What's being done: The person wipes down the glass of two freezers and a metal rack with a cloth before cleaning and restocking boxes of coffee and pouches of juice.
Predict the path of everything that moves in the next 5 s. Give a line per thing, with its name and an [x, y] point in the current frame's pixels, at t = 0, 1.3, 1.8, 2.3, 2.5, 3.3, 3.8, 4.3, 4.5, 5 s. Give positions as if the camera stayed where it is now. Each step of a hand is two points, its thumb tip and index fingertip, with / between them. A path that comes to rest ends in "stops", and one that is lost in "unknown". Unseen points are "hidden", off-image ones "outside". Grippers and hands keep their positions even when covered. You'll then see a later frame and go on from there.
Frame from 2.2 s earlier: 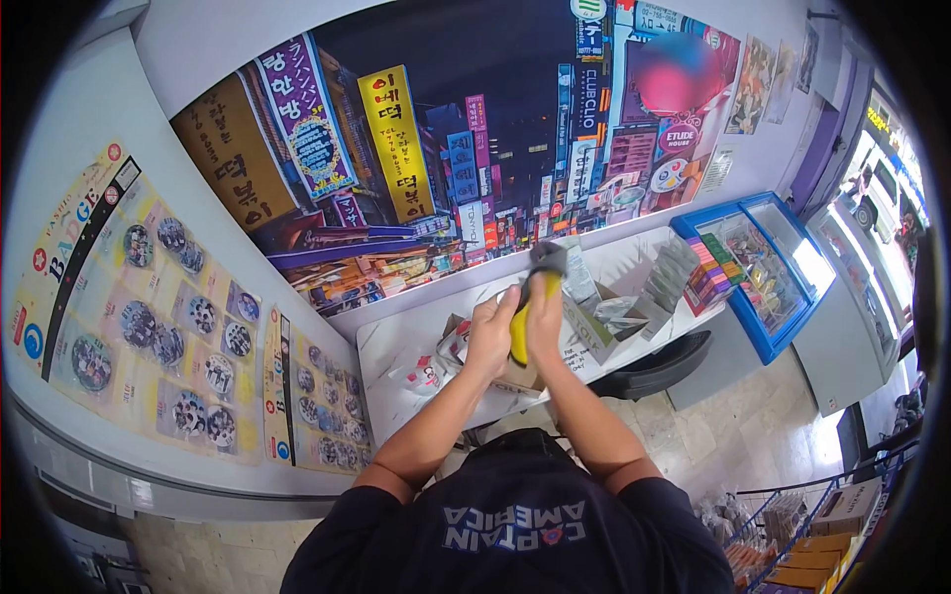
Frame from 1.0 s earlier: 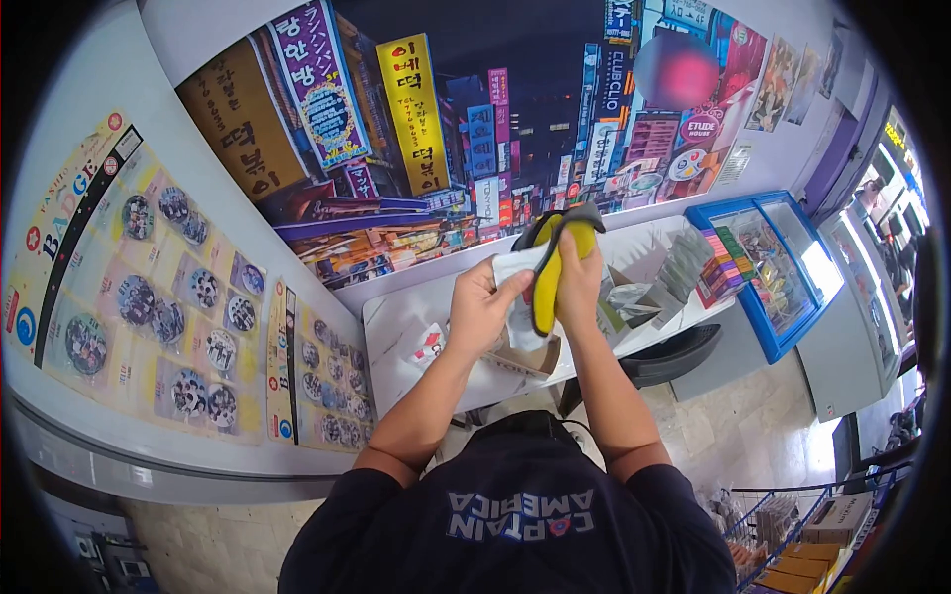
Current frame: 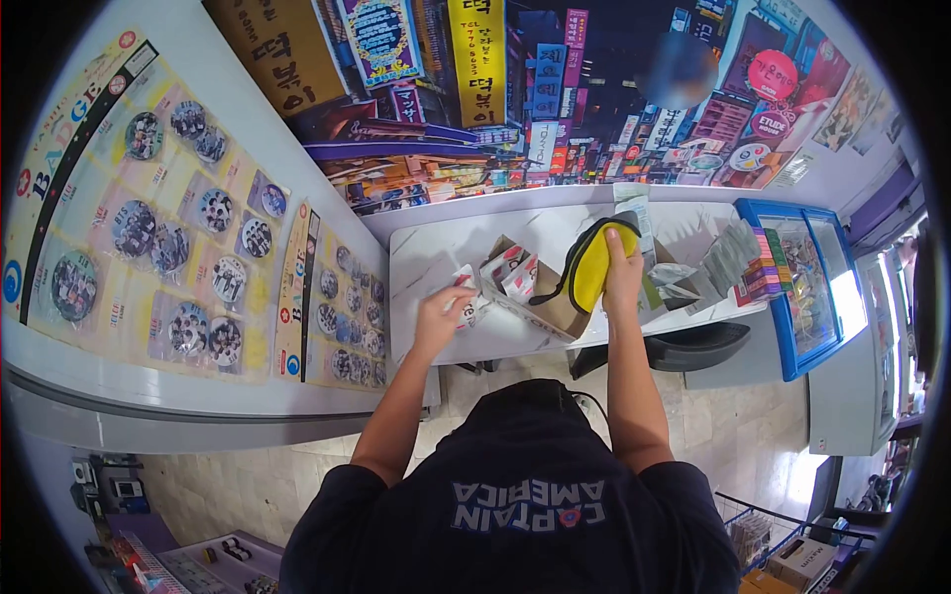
yellow and grey cloth: [593, 264] [638, 268] [616, 301] [573, 275] [594, 218] [500, 311] [582, 277] [567, 252] [588, 234] [599, 324]
white watermelon juice pouch: [520, 279] [626, 238] [604, 208] [553, 194] [559, 297] [478, 322] [490, 325] stops
white watermelon juice pouch: [505, 263] [505, 263] [505, 263] [505, 263] [505, 263] [505, 263] [509, 260] [551, 235] [619, 262] [574, 254]
left hand: [470, 301]/[472, 291] [617, 217]/[622, 216] [597, 159]/[595, 153] [552, 204]/[579, 207] [565, 237]/[580, 242] [461, 323]/[461, 315] [506, 257]/[504, 249] [552, 207]/[560, 209] [572, 214]/[582, 215] [603, 210]/[595, 220]
right hand: [612, 231]/[606, 230] [639, 251]/[643, 236] [616, 268]/[625, 256] [550, 272]/[586, 203] [581, 197]/[578, 203] [502, 317]/[497, 298] [612, 252]/[593, 257] [572, 263]/[580, 234] [585, 214]/[602, 190] [576, 316]/[583, 285]

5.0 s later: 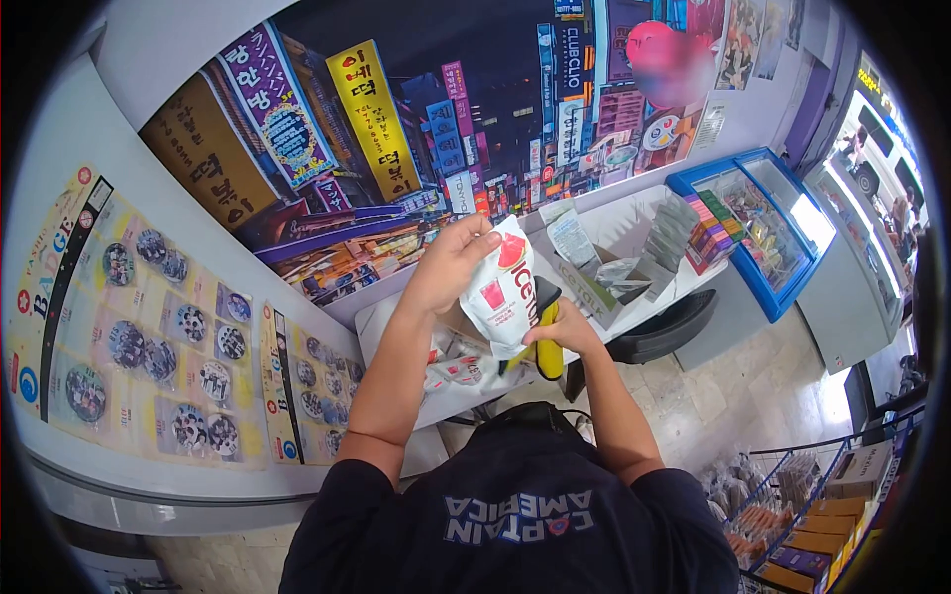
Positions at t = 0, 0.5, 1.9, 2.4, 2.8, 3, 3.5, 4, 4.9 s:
yellow and grey cloth: [547, 339] [579, 286] [477, 330] [502, 283] [592, 405] [646, 409] [746, 487] [805, 536] [652, 426]
Ice Talk cardboard display box: [464, 319] [464, 319] [485, 318] [488, 255] [538, 304] [575, 312] [642, 327] [641, 327] [584, 325]
white watermelon juice pouch: [502, 285] [519, 286] [413, 311] stops
left hand: [501, 238]/[497, 249] [508, 241]/[502, 249] [411, 300]/[405, 282] [456, 295]/[420, 264] [488, 318]/[510, 289] [500, 297]/[530, 286] [579, 290]/[599, 269] [580, 323]/[611, 289] [539, 291]/[557, 278]
right hand: [522, 338]/[522, 310] [567, 291]/[560, 268] [486, 333]/[490, 315] [507, 306]/[517, 294] [564, 320]/[550, 314] [546, 319]/[534, 309] [632, 325]/[631, 301] [645, 403]/[625, 372] [600, 327]/[591, 316]

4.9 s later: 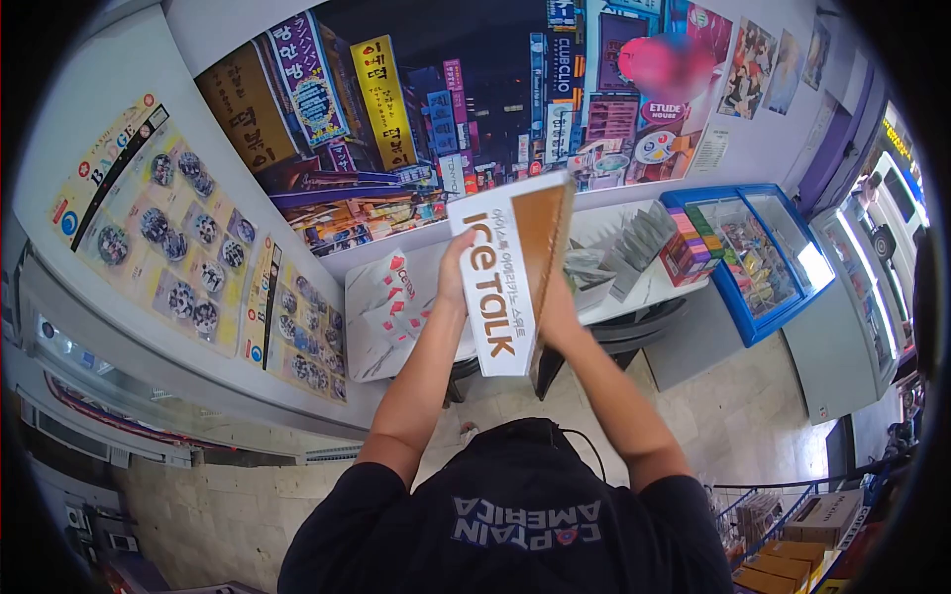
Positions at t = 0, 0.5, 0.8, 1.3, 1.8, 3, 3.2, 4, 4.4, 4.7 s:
yellow and grey cloth: [528, 323] [520, 309] [532, 305] [522, 306] [540, 293] stops
Ice Talk cardboard display box: [513, 275] [455, 250] [486, 257] [480, 276] stops
white watermelon juice pouch: [388, 297] [388, 297] [388, 297] [388, 297] [388, 297] [388, 297] [388, 297] [444, 276] [481, 281] [482, 288]
white watermelon juice pouch: [395, 312] [395, 312] [395, 312] [395, 312] [395, 312] [458, 279] [476, 271] [478, 263] stops
white watermelon juice pouch: [407, 327] [407, 327] [407, 327] [431, 322] [469, 269] [472, 248] stops
white watermelon juice pouch: [391, 275] [391, 275] [391, 275] [391, 275] [391, 275] [391, 275] [391, 275] [391, 275] [409, 251] [398, 283]
left hand: [471, 233]/[493, 229] [414, 228]/[440, 226] [421, 254]/[418, 242] [425, 315]/[425, 310] [459, 245]/[458, 244] [439, 260]/[440, 257] [424, 251]/[424, 243] [434, 261]/[435, 259] [415, 239]/[414, 228] [393, 258]/[391, 258]
right hand: [531, 283]/[525, 273] [500, 280]/[512, 270] [515, 281]/[523, 275] [500, 290]/[517, 282] [468, 263]/[465, 244] [452, 272]/[452, 259] [471, 258]/[474, 252] [463, 258]/[461, 243] [482, 262]/[486, 261] [490, 276]/[491, 274]

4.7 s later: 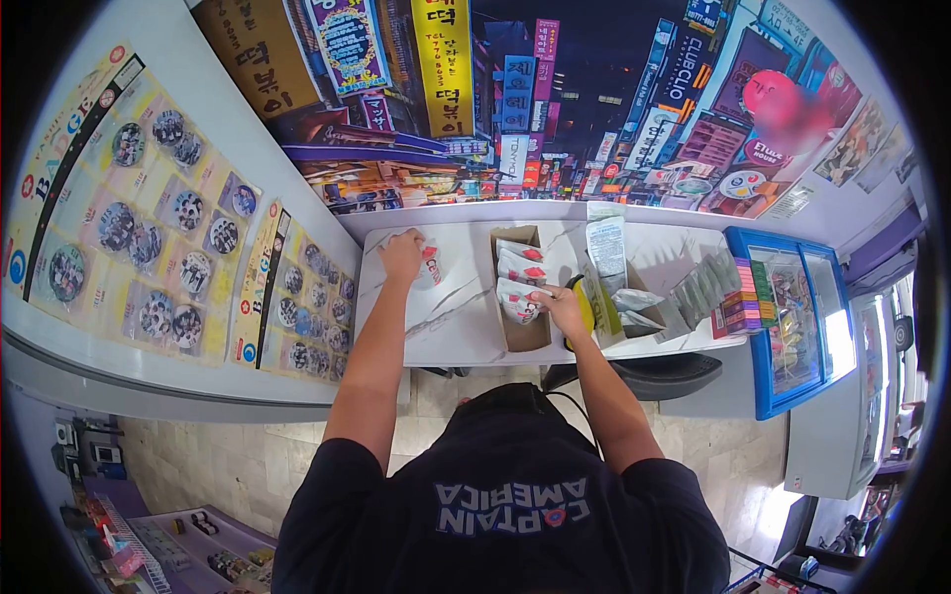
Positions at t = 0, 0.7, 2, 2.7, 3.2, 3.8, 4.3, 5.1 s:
Ice Talk cardboard display box: [522, 290] [522, 290] [522, 290] [541, 313] [604, 542] outside hidden hidden
white watermelon juice pouch: [519, 300] hidden [522, 302] [538, 332] [587, 544] outside hidden hidden
white watermelon juice pouch: [522, 270] [522, 270] [522, 270] [548, 305] [627, 548] hidden hidden hidden
white watermelon juice pouch: [520, 252] [520, 252] [520, 252] [552, 285] [651, 546] hidden hidden hidden
white watermelon juice pouch: [423, 264] [491, 310] [529, 335] [525, 368] [541, 546] outside outside hidden
left hand: [422, 245]/[420, 243] [478, 292]/[483, 286] [475, 290]/[477, 284] [510, 313]/[516, 310] [577, 536]/[594, 520] outside unknown
right hand: [531, 294]/[532, 288] [511, 317]/[512, 291] [563, 292]/[555, 286] [560, 339]/[547, 328] [595, 582]/[598, 550] outside unknown

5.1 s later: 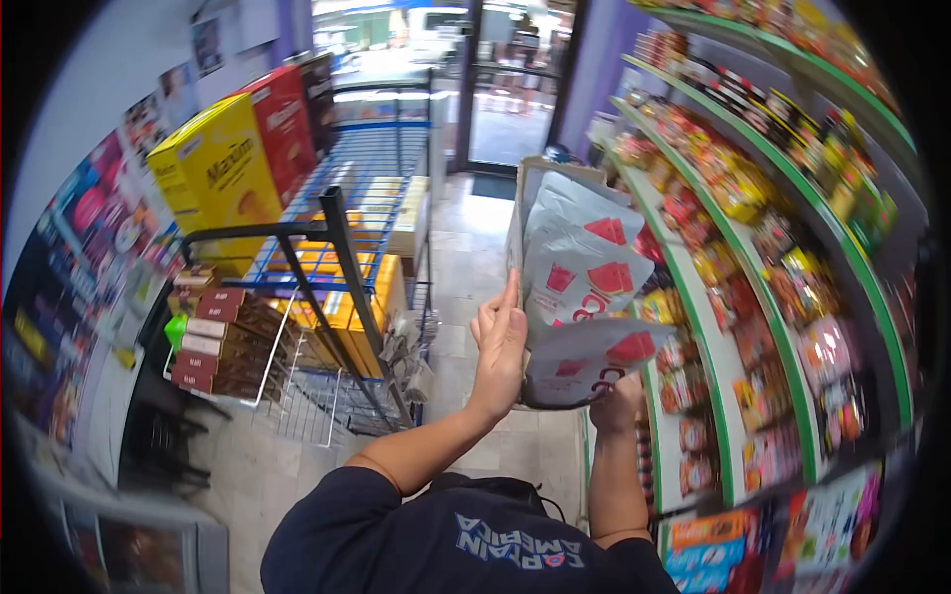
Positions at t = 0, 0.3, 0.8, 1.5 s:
Ice Talk cardboard display box: [572, 282] [449, 207] [360, 200] [337, 208]
white watermelon juice pouch: [588, 285] [463, 190] [351, 176] [299, 176]
white watermelon juice pouch: [584, 238] [444, 143] [324, 152] [283, 162]
white watermelon juice pouch: [576, 198] [425, 124] [304, 145] [264, 154]
white watermelon juice pouch: [588, 356] [509, 241] [400, 192] [340, 207]
left hand: [520, 315]/[512, 275] [458, 252]/[416, 228] [410, 227]/[355, 231] [415, 264]/[387, 245]
right hand: [612, 358]/[608, 322] [522, 224]/[501, 220] [405, 187]/[387, 189] [352, 196]/[338, 199]

